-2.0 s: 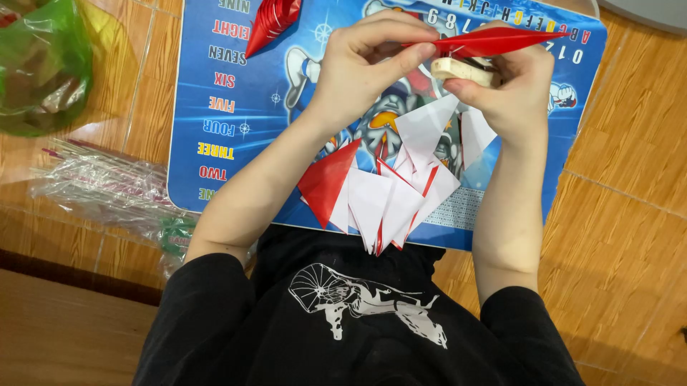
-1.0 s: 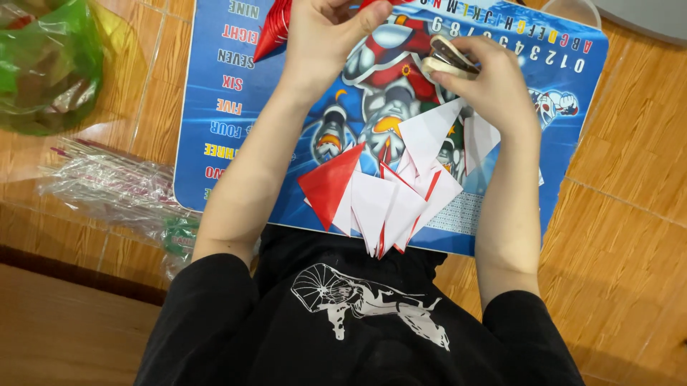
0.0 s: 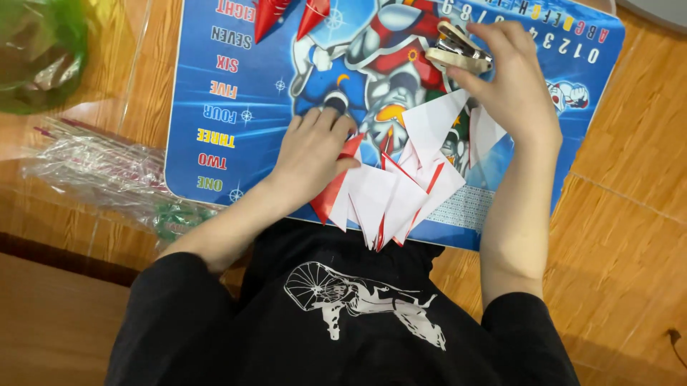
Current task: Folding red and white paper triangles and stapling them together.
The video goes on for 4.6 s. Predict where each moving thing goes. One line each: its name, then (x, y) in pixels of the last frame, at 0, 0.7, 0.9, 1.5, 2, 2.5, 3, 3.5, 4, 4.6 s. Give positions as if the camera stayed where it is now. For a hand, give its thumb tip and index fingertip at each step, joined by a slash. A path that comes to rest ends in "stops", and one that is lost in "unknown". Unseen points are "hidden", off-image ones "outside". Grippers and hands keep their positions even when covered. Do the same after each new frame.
red paper triangle: (335, 182) (384, 117) (409, 109) (485, 106) (496, 106) (484, 82) stops
white paper triangle: (432, 123) (432, 123) (432, 123) (432, 123) (425, 130) (448, 75) (462, 65) (490, 61) hidden hidden
left hand: (357, 166)/(353, 129) (392, 86)/(379, 88) (420, 71)/(397, 76) (468, 76)/(461, 67) (420, 113)/(414, 107) (454, 91)/(459, 60) (458, 77)/(464, 69) (452, 77)/(451, 84) (453, 81)/(447, 86) (451, 81)/(445, 87)
right hand: (451, 79)/(472, 33) (474, 130)/(493, 104) (444, 141)/(463, 108) (488, 113)/(486, 112) (500, 112)/(497, 110) (477, 91)/(485, 84) (511, 79)/(510, 71) (507, 81)/(513, 66) (517, 78)/(516, 66) (519, 79)/(515, 66)

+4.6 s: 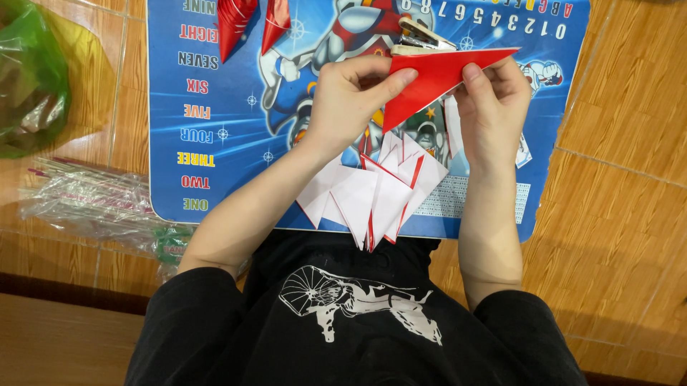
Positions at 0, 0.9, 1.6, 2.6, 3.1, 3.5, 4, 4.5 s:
red paper triangle: (432, 79) (431, 80) (430, 81) (356, 88) stops
left hand: (406, 77)/(403, 83) (406, 75)/(402, 81) (402, 74)/(399, 81) (348, 85)/(356, 68) (342, 90)/(341, 84) (345, 106)/(341, 90) (345, 99)/(341, 88) (343, 106)/(342, 95)
right hand: (475, 66)/(470, 54) (475, 66)/(470, 58) (473, 67)/(472, 58) (371, 83)/(371, 74) (373, 102)/(373, 85) (376, 104)/(371, 91) stops

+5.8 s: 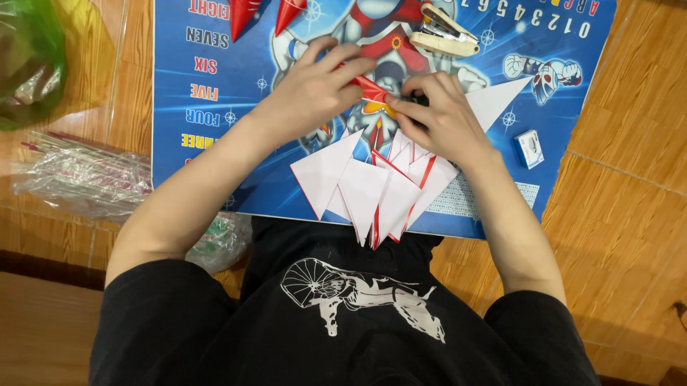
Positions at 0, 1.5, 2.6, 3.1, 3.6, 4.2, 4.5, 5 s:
red paper triangle: (370, 89) (369, 88) (363, 82) (363, 85) (365, 84) (364, 85) (384, 62) (419, 33)
left hand: (353, 102)/(356, 92) (367, 109)/(375, 89) (335, 111)/(345, 89) (359, 115)/(354, 69) (352, 118)/(346, 63) (344, 73)/(355, 58) (361, 57)/(361, 48) (377, 49)/(377, 30)
right hand: (396, 117)/(389, 103) (395, 95)/(402, 89) (382, 113)/(382, 99) (387, 119)/(385, 102) (408, 144)/(399, 115) (380, 108)/(387, 86) (399, 91)/(405, 60) (412, 87)/(408, 74)

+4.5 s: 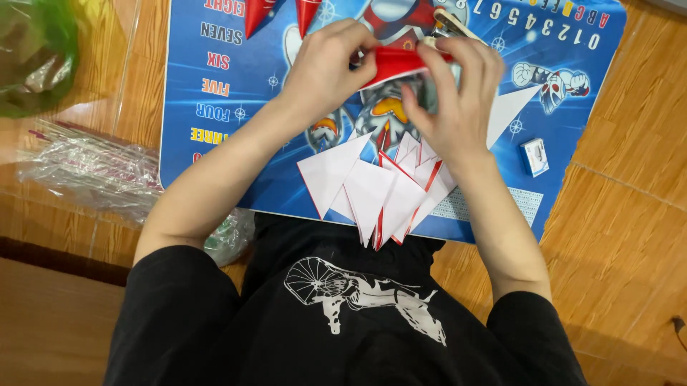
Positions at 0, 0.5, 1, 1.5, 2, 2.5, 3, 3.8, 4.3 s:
red paper triangle: (395, 63) (432, 35) (459, 46) (459, 54) (461, 57) (442, 45) (438, 40) (446, 26) (458, 45)
left hand: (372, 57)/(372, 48) (390, 50)/(391, 31) (403, 74)/(420, 38) (401, 89)/(421, 80) (418, 100)/(442, 66) (451, 65)/(444, 16) (429, 26)/(435, 18) outside (439, 44)/(447, 14)
right hand: (408, 93)/(417, 61) (422, 88)/(419, 76) (449, 57)/(437, 50) (459, 70)/(446, 62) (441, 85)/(436, 60) (425, 85)/(439, 62) (410, 90)/(436, 79) (458, 51)/(473, 28) (448, 52)/(455, 38)

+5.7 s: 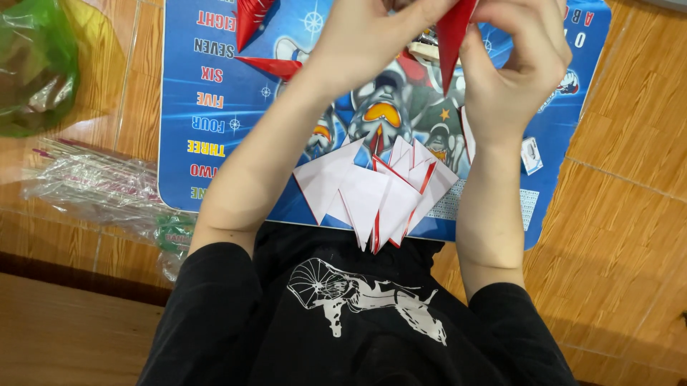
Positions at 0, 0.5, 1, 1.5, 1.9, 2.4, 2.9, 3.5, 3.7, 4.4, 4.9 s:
cream stapler: (425, 48) (425, 48) (425, 48) (425, 48) (425, 48) (425, 48) (425, 48) (425, 48) (425, 48) (425, 48) (441, 36)
red paper triangle: (454, 32) (443, 39) (446, 38) (442, 28) (451, 13) (506, 13) (516, 13) (537, 21) (546, 20) (530, 14) (519, 7)
right hand: (464, 17)/(475, 15) (455, 45)/(473, 27) (453, 35)/(468, 24) (441, 45)/(453, 55) (476, 33)/(476, 29) (500, 32)/(504, 20) (502, 29)/(498, 15) (528, 31)/(512, 16) (528, 35)/(509, 26) (529, 25)/(517, 14) (424, 56)/(442, 18)

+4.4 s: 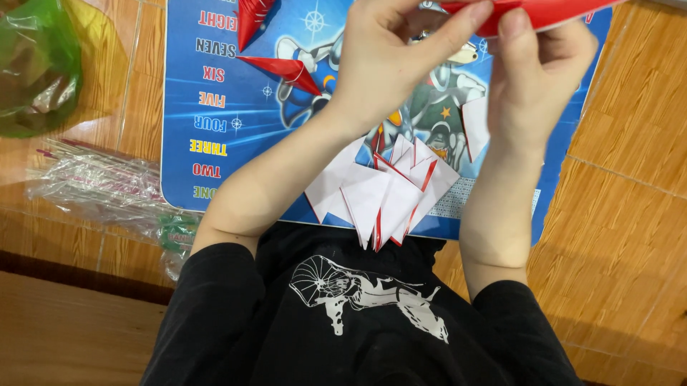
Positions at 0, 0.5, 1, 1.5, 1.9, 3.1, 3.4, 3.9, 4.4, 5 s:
cream stapler: (462, 54) (439, 37) (483, 45) (489, 54) (490, 57) (446, 60) stops
red folded paper petal: (283, 71) (283, 71) (283, 71) (283, 71) (283, 71) (283, 71) (283, 71) (317, 77) (355, 93) (352, 97)
red paper triangle: (526, 13) (515, 7) outside (541, 16) (543, 34) outside (408, 42) (416, 69) (383, 100) (379, 82)
left hand: (475, 22)/outside outside outside (463, 23)/(472, 4) (467, 73)/(488, 9) (389, 20)/(389, 11) (328, 57)/(326, 27) (344, 108)/(331, 94) (367, 141)/(374, 63) (373, 133)/(382, 50)
right hand: (525, 24)/(514, 13) (423, 57)/(440, 18) (463, 65)/outside (467, 73)/(497, 7) (470, 67)/(513, 20) (468, 28)/outside (464, 14)/(466, 16) (459, 33)/(461, 27) (400, 69)/(405, 58) (409, 41)/(405, 16)

